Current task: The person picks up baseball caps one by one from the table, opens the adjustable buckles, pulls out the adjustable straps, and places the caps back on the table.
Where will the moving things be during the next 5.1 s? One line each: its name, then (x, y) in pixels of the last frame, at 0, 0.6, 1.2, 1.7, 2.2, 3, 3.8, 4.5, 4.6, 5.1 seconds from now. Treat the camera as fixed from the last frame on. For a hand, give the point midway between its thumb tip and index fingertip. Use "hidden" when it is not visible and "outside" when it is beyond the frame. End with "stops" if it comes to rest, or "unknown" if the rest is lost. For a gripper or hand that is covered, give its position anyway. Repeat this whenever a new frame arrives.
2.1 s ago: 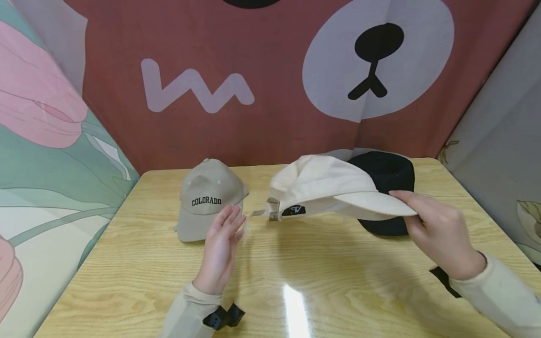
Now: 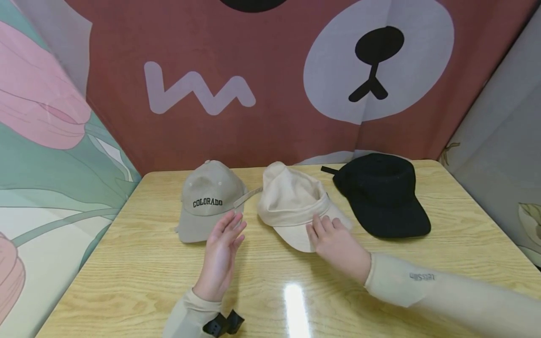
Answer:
black baseball cap: (382, 193) (382, 193) (382, 193) (382, 193) (382, 193) (382, 193) (386, 183) (400, 179) (398, 180) (391, 177)
left hand: (236, 219) (236, 219) (237, 220) (239, 218) (240, 220) (241, 220) (241, 222) (244, 222) stops
right hand: (315, 228) (313, 232) (325, 233) (353, 229) (377, 226) (399, 219) (410, 214) (436, 197) stops

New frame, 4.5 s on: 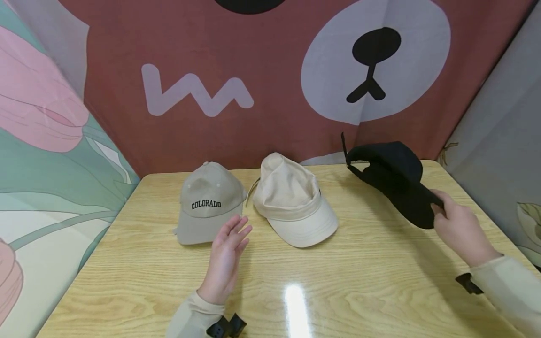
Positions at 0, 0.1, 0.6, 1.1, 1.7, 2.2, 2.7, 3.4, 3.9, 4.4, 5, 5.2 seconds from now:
black baseball cap: (395, 181) (394, 182) (387, 180) (378, 181) (366, 183) (355, 188) (339, 200) (319, 209) (307, 208) (298, 207) (300, 211) (300, 213)
left hand: (242, 224) (242, 224) (246, 225) (251, 226) (256, 225) (265, 224) (278, 220) (256, 202) (248, 197) (245, 197) (254, 203) (258, 205)
right hand: (434, 198) (435, 198) (432, 200) (419, 205) (406, 207) (398, 213) (387, 222) (373, 231) (360, 239) (371, 194) (339, 182) (332, 189)

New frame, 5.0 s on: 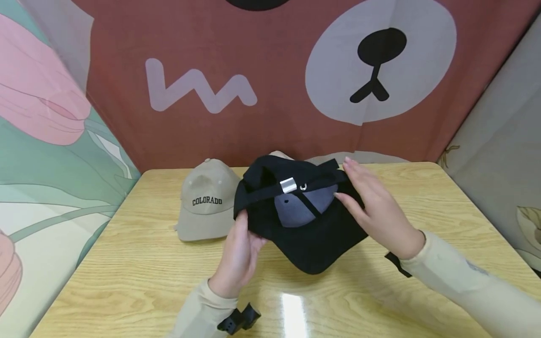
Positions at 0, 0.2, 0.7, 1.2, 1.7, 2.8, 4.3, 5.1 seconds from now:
black baseball cap: (303, 209) (303, 211) (307, 212) (312, 215) (318, 217) (324, 232) (324, 257) (319, 230)
left hand: (257, 200) (261, 202) (271, 205) (279, 210) (292, 222) (312, 190) (310, 204) (304, 201)
right hand: (342, 181) (336, 187) (333, 183) (334, 179) (338, 167) (332, 175) (318, 192) (322, 182)

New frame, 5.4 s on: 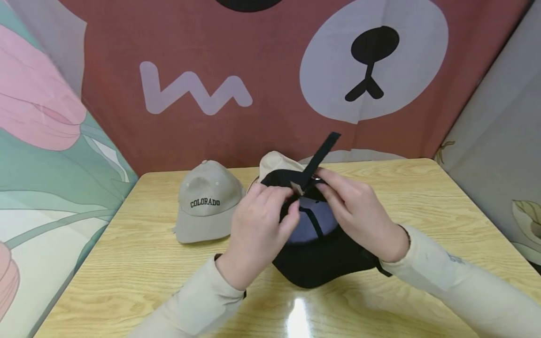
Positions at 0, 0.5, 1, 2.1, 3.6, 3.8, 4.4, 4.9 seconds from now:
black baseball cap: (314, 232) (302, 244) (310, 254) (310, 251) (313, 246) (314, 246) stops
right hand: (317, 183) (310, 191) (316, 196) (320, 197) (326, 192) (327, 192) (331, 191) (335, 190)

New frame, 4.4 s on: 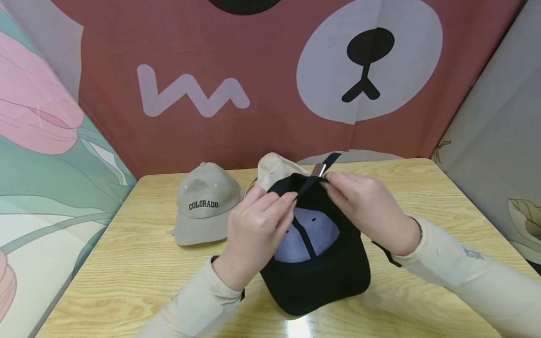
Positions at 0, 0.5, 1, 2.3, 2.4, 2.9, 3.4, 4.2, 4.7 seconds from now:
black baseball cap: (313, 245) (315, 245) (316, 242) (320, 237) (320, 237) (322, 235) (323, 234) (325, 228) (324, 223)
left hand: (297, 198) (299, 199) (298, 198) (296, 202) (295, 203) (289, 211) (289, 217) (291, 212) (275, 212)
right hand: (328, 192) (332, 191) (332, 185) (340, 179) (342, 179) (349, 177) (350, 178) (347, 174) (352, 174)

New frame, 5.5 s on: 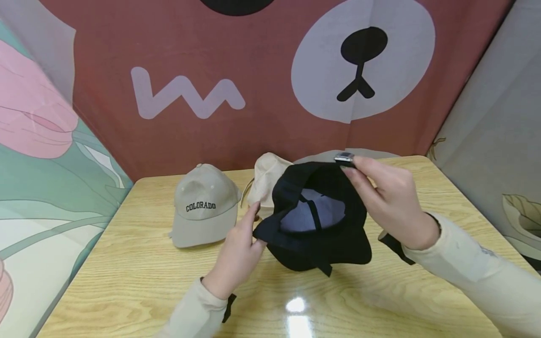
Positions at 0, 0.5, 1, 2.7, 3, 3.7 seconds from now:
black baseball cap: (316, 217) (303, 212) (285, 198) (278, 183) (286, 180) (302, 184)
left hand: (265, 217) (257, 204) (238, 198) (208, 188) (212, 187) (233, 193)
right hand: (349, 170) (344, 176) (327, 195) (343, 211) (335, 218) (365, 217)

